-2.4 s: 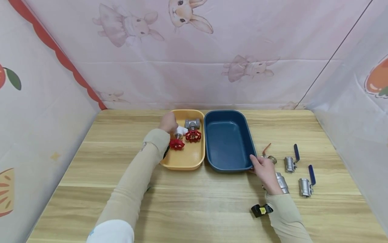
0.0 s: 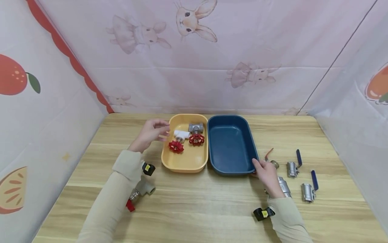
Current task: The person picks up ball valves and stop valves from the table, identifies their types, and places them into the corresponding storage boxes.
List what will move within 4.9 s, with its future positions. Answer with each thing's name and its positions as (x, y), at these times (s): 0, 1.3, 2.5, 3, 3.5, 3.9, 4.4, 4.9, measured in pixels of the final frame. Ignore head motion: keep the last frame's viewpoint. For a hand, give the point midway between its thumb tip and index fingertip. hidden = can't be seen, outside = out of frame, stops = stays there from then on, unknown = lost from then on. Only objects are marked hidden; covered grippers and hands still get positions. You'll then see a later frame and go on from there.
left hand: (167, 127) (153, 137) (135, 155) (134, 166) (136, 174) (139, 179) stops

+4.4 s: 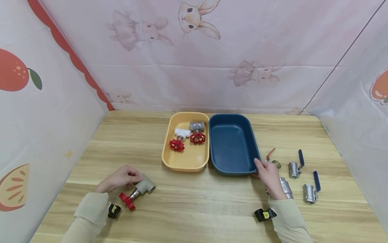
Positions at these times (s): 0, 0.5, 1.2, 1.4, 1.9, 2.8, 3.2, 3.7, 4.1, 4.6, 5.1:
gray plastic stop valve with red handwheel: (138, 190) (139, 191) (139, 191) (139, 191) (141, 183) (143, 170) (145, 166) (153, 158) (164, 154) (174, 149) (181, 146)
left hand: (140, 180) (139, 178) (140, 176) (140, 176) (139, 169) (140, 156) (142, 150) (148, 144) (158, 141) (167, 138) (175, 134)

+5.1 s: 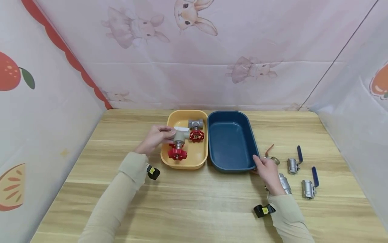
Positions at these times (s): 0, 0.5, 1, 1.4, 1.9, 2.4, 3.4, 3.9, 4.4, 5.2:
gray plastic stop valve with red handwheel: (179, 143) (183, 141) (186, 144) (190, 146) (193, 147) (194, 150) stops
left hand: (173, 132) (177, 130) (180, 133) (185, 135) (188, 137) (190, 140) (189, 143) (184, 144) (187, 138) (178, 143)

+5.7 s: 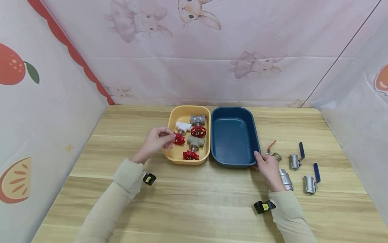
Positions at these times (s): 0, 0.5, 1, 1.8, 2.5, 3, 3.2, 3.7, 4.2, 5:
large steel ball valve with long metal lever: (286, 180) (286, 180) (286, 180) (286, 180) (286, 180) (286, 180) (286, 180) (278, 179) stops
left hand: (172, 137) (164, 142) (159, 143) (161, 141) (166, 143) stops
right hand: (251, 155) (255, 152) (265, 153) (280, 161) (288, 167) (286, 173) (284, 174) (279, 177) stops

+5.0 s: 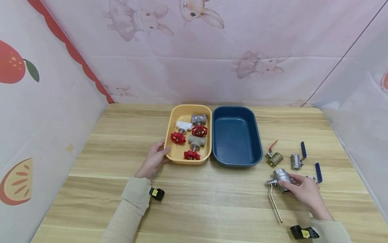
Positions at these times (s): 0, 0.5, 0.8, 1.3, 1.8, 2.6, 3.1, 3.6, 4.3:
large steel ball valve with long metal lever: (281, 181) (283, 175) (284, 173) (283, 167) (281, 163) (276, 154) (275, 145) (268, 139) (259, 126)
right hand: (280, 178) (283, 173) (284, 170) (284, 165) (282, 160) (276, 150) (273, 142) (268, 135) (257, 122)

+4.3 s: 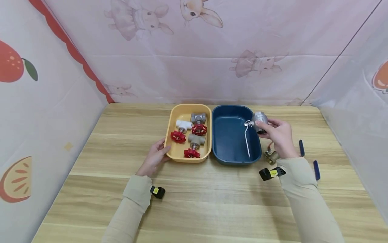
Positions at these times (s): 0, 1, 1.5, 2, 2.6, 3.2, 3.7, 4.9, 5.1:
large steel ball valve with long metal lever: (258, 123) (246, 113) (239, 114) (232, 115) (227, 119) (226, 120) stops
right hand: (256, 120) (244, 109) (237, 111) (230, 113) (226, 117) (224, 119) (224, 120) (228, 116) (229, 114)

